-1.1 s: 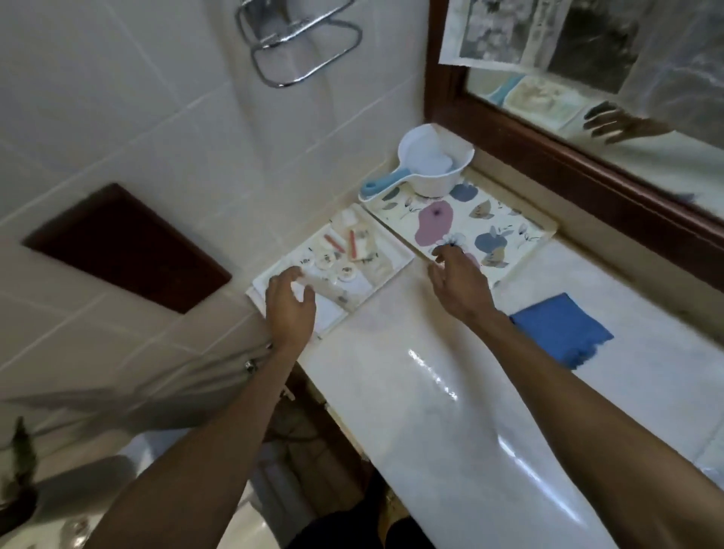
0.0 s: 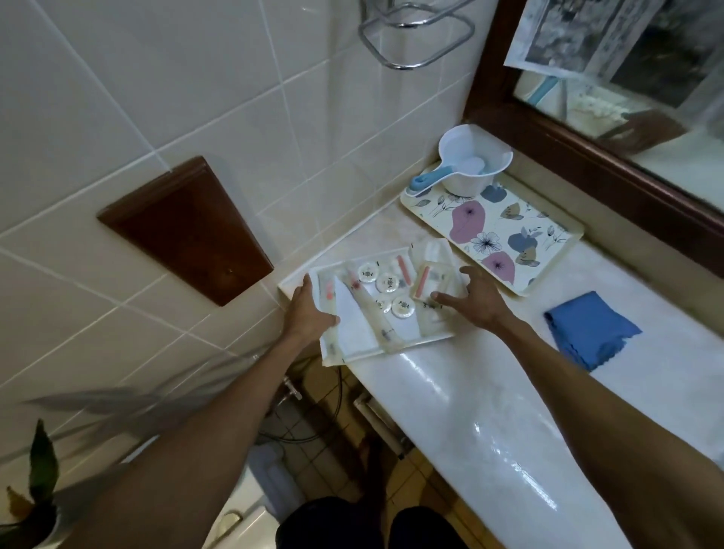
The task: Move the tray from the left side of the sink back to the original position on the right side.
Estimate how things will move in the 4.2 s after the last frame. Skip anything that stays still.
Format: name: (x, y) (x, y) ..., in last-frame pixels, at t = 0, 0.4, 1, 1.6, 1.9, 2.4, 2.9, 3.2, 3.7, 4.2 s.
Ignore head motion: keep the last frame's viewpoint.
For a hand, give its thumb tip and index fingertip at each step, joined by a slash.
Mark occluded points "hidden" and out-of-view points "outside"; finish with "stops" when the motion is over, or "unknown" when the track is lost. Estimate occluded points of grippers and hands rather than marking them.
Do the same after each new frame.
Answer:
white tray of toiletries: (385, 300) (495, 366) outside outside outside outside outside outside outside outside
left hand: (339, 318)/(304, 274) (425, 356)/(404, 299) outside outside outside outside outside outside outside outside
right hand: (429, 296)/(459, 272) (552, 375)/(595, 335) outside outside outside outside outside outside outside outside

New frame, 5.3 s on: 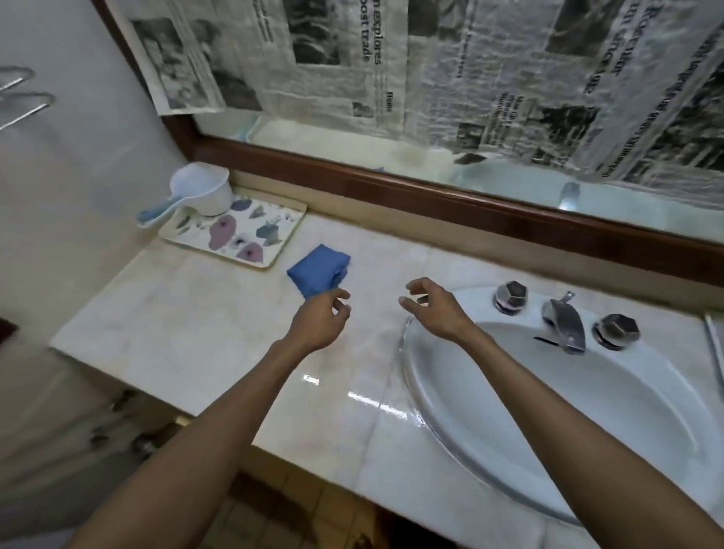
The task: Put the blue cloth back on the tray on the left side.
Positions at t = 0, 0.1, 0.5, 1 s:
blue cloth: (319, 271) (319, 271) (332, 281) (335, 287)
left hand: (347, 306)/(347, 299) (328, 296)/(326, 294) (311, 264)/(305, 258) (313, 248)/(314, 251)
right hand: (401, 298)/(409, 289) (385, 292)/(395, 283) (355, 268)/(363, 267) (358, 272)/(366, 259)

